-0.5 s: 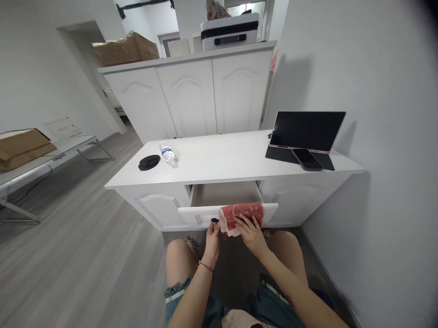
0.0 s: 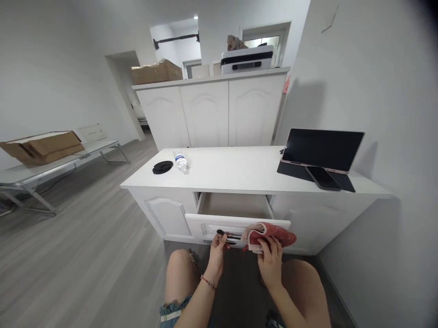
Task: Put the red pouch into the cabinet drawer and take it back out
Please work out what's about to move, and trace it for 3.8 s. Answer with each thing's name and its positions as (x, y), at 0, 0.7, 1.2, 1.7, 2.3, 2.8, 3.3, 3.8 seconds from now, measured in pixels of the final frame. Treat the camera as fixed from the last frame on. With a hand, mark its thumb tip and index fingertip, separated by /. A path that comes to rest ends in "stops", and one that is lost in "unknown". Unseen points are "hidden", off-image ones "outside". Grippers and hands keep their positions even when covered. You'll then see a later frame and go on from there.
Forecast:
red cloth pouch with white lettering: (268, 236) (259, 243) (228, 244) (205, 236) (220, 230) (258, 235) (281, 243) (250, 273)
white drawer with black handle: (236, 231) (237, 231) (236, 231) (236, 231) (236, 231) (236, 231) (236, 229) (235, 221)
left hand: (226, 235)/(223, 240) (227, 235)/(224, 239) (208, 255)/(206, 255) (201, 265)/(199, 268) (213, 260)/(212, 261) (223, 240)/(222, 240) (229, 234)/(224, 238) (230, 226)/(225, 229)
right hand: (262, 249)/(257, 239) (249, 243)/(253, 239) (226, 242)/(231, 238) (212, 234)/(208, 229) (235, 240)/(233, 228) (276, 242)/(271, 234) (292, 249)/(289, 246) (254, 273)/(252, 270)

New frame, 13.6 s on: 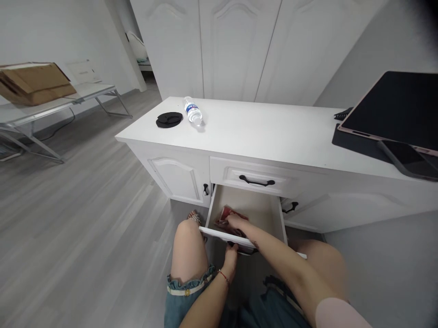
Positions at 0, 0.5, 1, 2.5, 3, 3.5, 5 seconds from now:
red cloth pouch with white lettering: hidden (234, 213) (249, 213) (278, 221) (233, 211) (232, 223) (276, 235)
white drawer with black handle: (246, 244) (245, 244) (245, 243) hidden hidden (249, 226) (249, 226)

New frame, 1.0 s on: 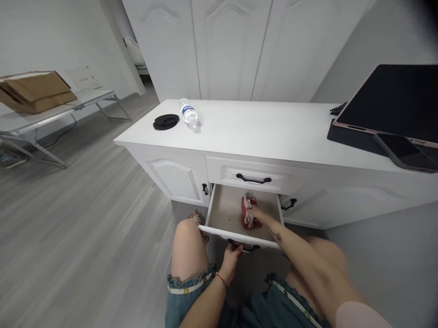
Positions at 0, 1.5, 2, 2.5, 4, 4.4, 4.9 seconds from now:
red cloth pouch with white lettering: (248, 211) (277, 219) (232, 210) (231, 222) (276, 233) (275, 235) (256, 235)
white drawer with black handle: (244, 241) hidden hidden (248, 224) stops
right hand: (246, 209)/(243, 208) (262, 226)/(258, 219) (224, 224)/(218, 220) (228, 229)/(225, 225) (266, 236)/(264, 227) (267, 233)/(267, 225) (257, 229)/(256, 231)

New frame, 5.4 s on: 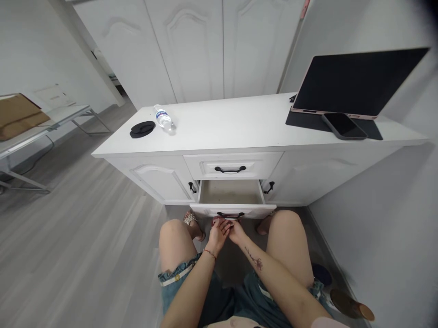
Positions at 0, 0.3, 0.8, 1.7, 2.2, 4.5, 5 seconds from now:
red cloth pouch with white lettering: (223, 221) (213, 221) (207, 216) (238, 215) (256, 215) hidden (238, 237)
white drawer with black handle: (231, 211) (231, 211) (231, 211) (231, 211) (230, 210) (229, 186) (229, 186)
left hand: (220, 219)/(223, 220) (208, 227)/(206, 227) (204, 231)/(204, 232) (216, 217)/(222, 217) (226, 218)/(223, 217) (232, 193)/(231, 196) (223, 216)/(234, 224)
right hand: (228, 220)/(229, 220) (219, 219)/(219, 217) (218, 217)/(216, 213) (251, 216)/(247, 210) (269, 215)/(265, 210) unknown

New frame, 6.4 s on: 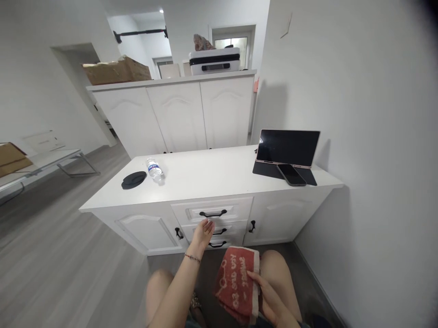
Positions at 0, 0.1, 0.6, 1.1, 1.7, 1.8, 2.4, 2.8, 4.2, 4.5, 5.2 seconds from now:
red cloth pouch with white lettering: (238, 283) (238, 285) (236, 283) (235, 264) (243, 214) (234, 216) (194, 245) (196, 236) hidden (229, 216) (227, 243)
white drawer with black handle: (213, 210) (213, 210) (213, 210) (215, 231) (217, 253) (219, 260) (219, 269) stops
left hand: (208, 220)/(207, 220) (210, 217)/(209, 217) (209, 213)/(207, 216) (208, 234)/(209, 238) (209, 260)/(209, 262) (209, 266)/(209, 269) (209, 275)/(210, 279) stops
right hand: (247, 272)/(244, 276) (247, 274)/(245, 277) (247, 274)/(244, 279) (244, 254)/(238, 257) (245, 204)/(244, 201) (229, 210)/(227, 207) (197, 253)/(195, 255) (203, 244)/(196, 247) unknown

